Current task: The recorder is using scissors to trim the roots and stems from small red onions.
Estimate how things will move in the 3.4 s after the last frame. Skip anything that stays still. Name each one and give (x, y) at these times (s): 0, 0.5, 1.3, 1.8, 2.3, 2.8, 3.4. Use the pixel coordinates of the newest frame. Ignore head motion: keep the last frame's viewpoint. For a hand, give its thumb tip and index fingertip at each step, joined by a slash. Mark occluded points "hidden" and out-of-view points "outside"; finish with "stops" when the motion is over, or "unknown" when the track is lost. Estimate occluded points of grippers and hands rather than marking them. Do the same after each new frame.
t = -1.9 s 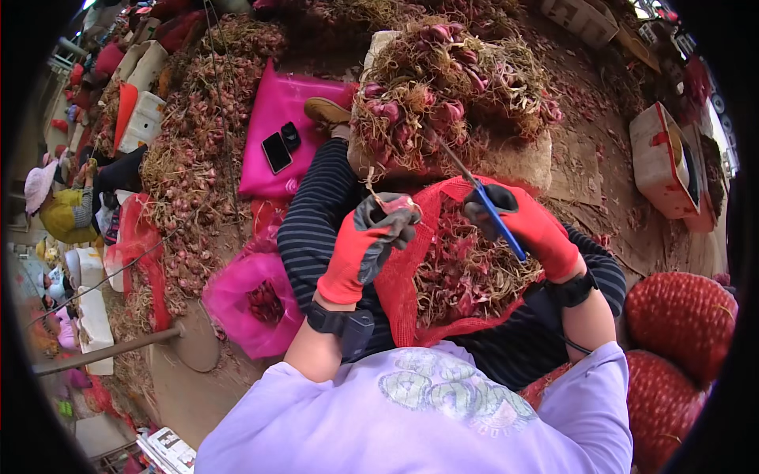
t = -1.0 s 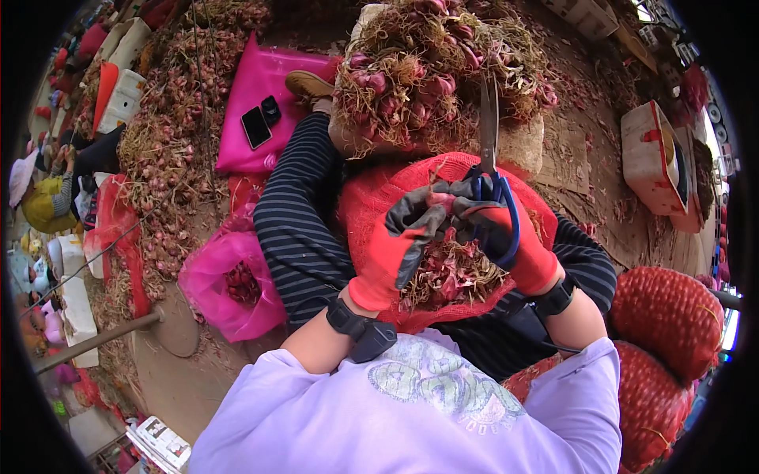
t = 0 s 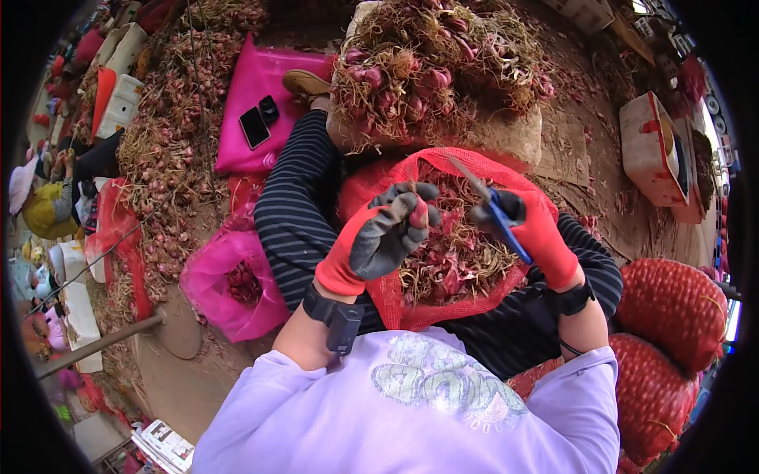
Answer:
blue-handled scissors: (490, 203) (484, 171) (520, 155) (469, 147) (459, 148) (439, 148) (415, 137)
small red onion: (419, 212) (437, 205) hidden hidden hidden hidden hidden
small red onion: hidden hidden hidden hidden (349, 117) (342, 100) (357, 120)
left hand: (400, 198)/(424, 192) (410, 227)/(427, 206) (379, 191)/(387, 168) (362, 134)/(350, 124) (355, 130)/(348, 116) (341, 114)/(334, 102) (347, 119)/(355, 114)
right hand: (473, 221)/(485, 216) (452, 203)/(443, 193) (494, 157)/(486, 137) (456, 176)/(479, 152) (448, 168)/(461, 163) (429, 152)/(452, 183) (410, 146)/(427, 165)

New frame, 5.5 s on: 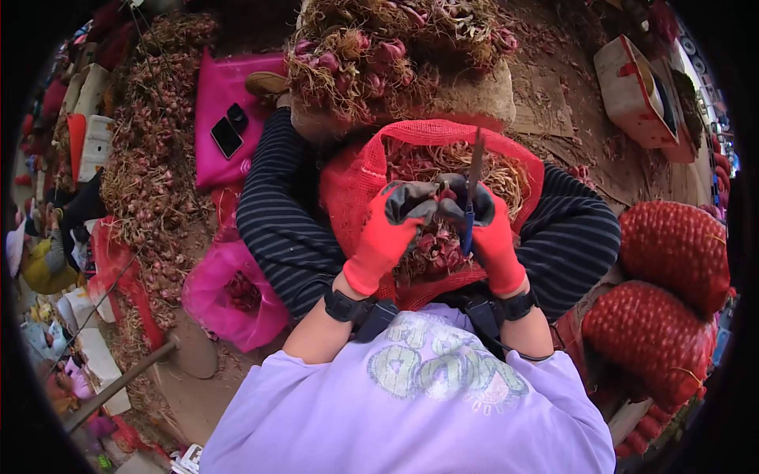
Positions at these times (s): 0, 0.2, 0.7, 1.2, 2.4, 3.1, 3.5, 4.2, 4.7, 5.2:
blue-handled scissors: (471, 198) (483, 187) (483, 180) (467, 201) (472, 183) (470, 186) (514, 175) (482, 203) (459, 256) (472, 250)
small red onion: (445, 196) (443, 208) (426, 191) (430, 193) (444, 203) (441, 209) (466, 191) (412, 206) stops
left hand: (426, 210)/(426, 187) (418, 210)/(429, 203) (413, 212)/(418, 198) (416, 206)/(416, 178) (426, 203)/(424, 195) (427, 214)/(429, 200) (418, 207)/(418, 184) (398, 201)/(406, 197) (409, 232)/(421, 199) (412, 222)/(416, 194)
right hand: (448, 202)/(447, 181) (461, 202)/(451, 188) (461, 203)/(455, 180) (440, 212)/(441, 200) (460, 199)/(438, 197) (446, 208)/(444, 199) (484, 182)/(474, 180) (460, 219)/(462, 206) (448, 280)/(468, 266) (460, 273)/(471, 258)

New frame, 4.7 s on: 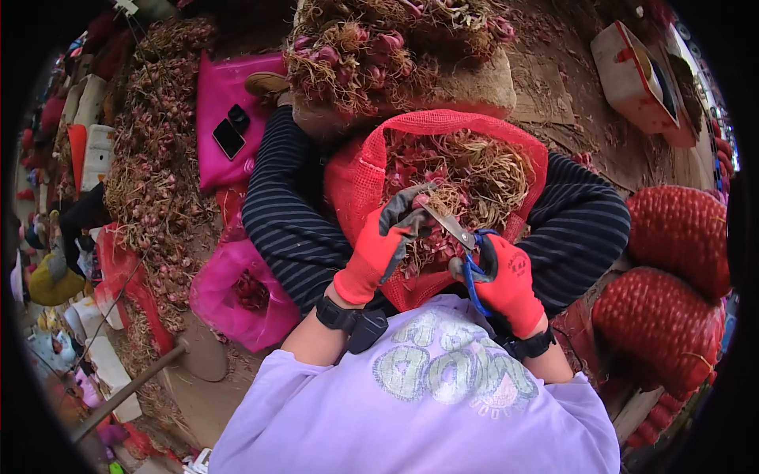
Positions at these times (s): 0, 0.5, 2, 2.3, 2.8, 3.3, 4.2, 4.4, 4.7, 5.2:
blue-handled scissors: (467, 243) (480, 237) (498, 200) (482, 198) (463, 198) (395, 117) (384, 115) (415, 110) (481, 197) (476, 230)
small red onion: (421, 201) (417, 198) (238, 245) hidden hidden hidden hidden hidden hidden hidden
small red onion cluster: hidden hidden hidden hidden (323, 115) (316, 111) (319, 109) (317, 127) (395, 196) (412, 219)
left hand: (416, 221)/(426, 187) (418, 211)/(421, 182) (241, 259)/(233, 244) (246, 247)/(234, 228) (337, 120)/(324, 112) (320, 120)/(311, 106) (312, 112)/(322, 110) (295, 124)/(308, 114) (370, 178)/(389, 167) (408, 205)/(414, 202)
right hand: (457, 268)/(477, 254) (468, 261)/(479, 246) (477, 213)/(470, 195) (463, 213)/(457, 193) (447, 221)/(459, 212) (391, 126)/(411, 153) (378, 123)/(398, 136) (403, 125)/(415, 136) (474, 218)/(486, 201) (469, 251)/(487, 238)

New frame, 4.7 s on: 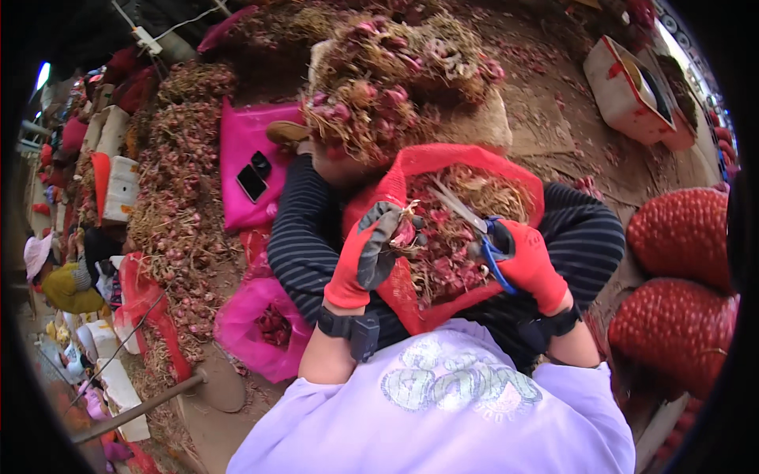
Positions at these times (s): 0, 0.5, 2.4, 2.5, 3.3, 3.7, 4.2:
blue-handled scissors: (482, 230) (480, 260) (482, 223) (480, 221) (470, 260) (482, 259) (477, 265)
small red onion cluster: (404, 232) (421, 253) (436, 237) (432, 237) (419, 231) (425, 223) (423, 234)
left hand: (382, 217)/(399, 208) (417, 241)/(423, 239) (436, 238)/(444, 232) (427, 234)/(435, 227) (421, 231)/(418, 216) (420, 227)/(416, 213) (422, 236)/(418, 219)
right hand: (476, 249)/(486, 233) (473, 279)/(490, 267) (464, 236)/(462, 228) (465, 236)/(463, 227) (468, 273)/(482, 264) (476, 278)/(487, 267) (478, 279)/(492, 268)

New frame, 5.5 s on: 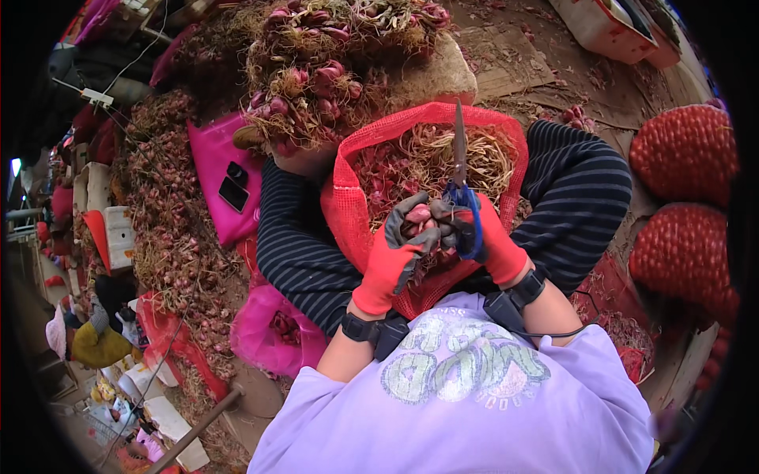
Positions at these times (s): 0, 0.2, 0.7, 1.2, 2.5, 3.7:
blue-handled scissors: (460, 186) (463, 185) (460, 238) (462, 237) (467, 239) (443, 180)
small red onion cluster: (419, 218) (410, 208) (382, 193) (390, 198) (395, 203) (417, 193)
left hand: (432, 231)/(421, 197) (419, 220)/(416, 193) (384, 199)/(376, 178) (398, 207)/(389, 180) (399, 213)/(389, 183) (402, 206)/(391, 189)
right hand: (447, 209)/(437, 207) (454, 202)/(444, 203) (461, 268)/(477, 249) (464, 260)/(475, 248) (464, 266)/(481, 248) (420, 208)/(420, 191)

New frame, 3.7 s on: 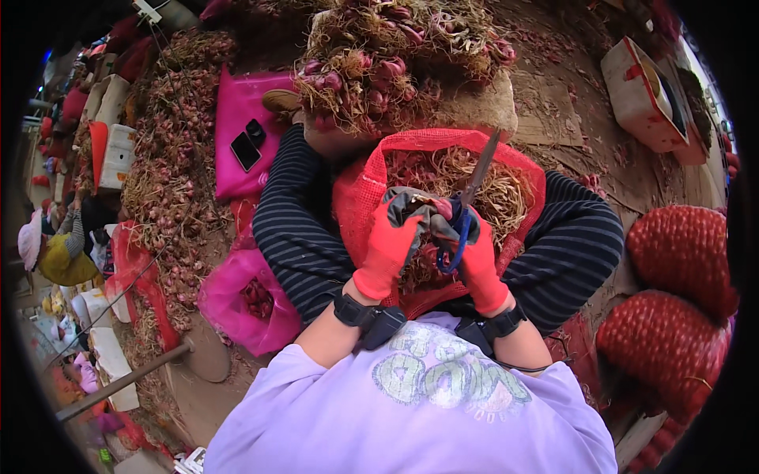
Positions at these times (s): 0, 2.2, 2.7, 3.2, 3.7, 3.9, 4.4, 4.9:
blue-handled scissors: (465, 204) (438, 242) (481, 229) (491, 209) (482, 195) (479, 188) (485, 182) (478, 198)
small red onion cluster: (436, 207) (435, 259) (478, 246) (474, 218) (439, 215) (433, 204) (441, 202) (453, 215)
left hand: (417, 215)/(411, 196) (409, 271)/(426, 244) (444, 238)/(447, 234) (456, 229)/(461, 202) (435, 219)/(437, 207) (427, 219)/(429, 203) (422, 210)/(423, 188) (431, 208)/(440, 209)
right hand: (437, 223)/(440, 206) (466, 253)/(433, 251) (508, 241)/(479, 246) (495, 207)/(474, 207) (455, 222)/(450, 208) (448, 217)/(446, 204) (444, 205)/(445, 194) (477, 204)/(445, 203)

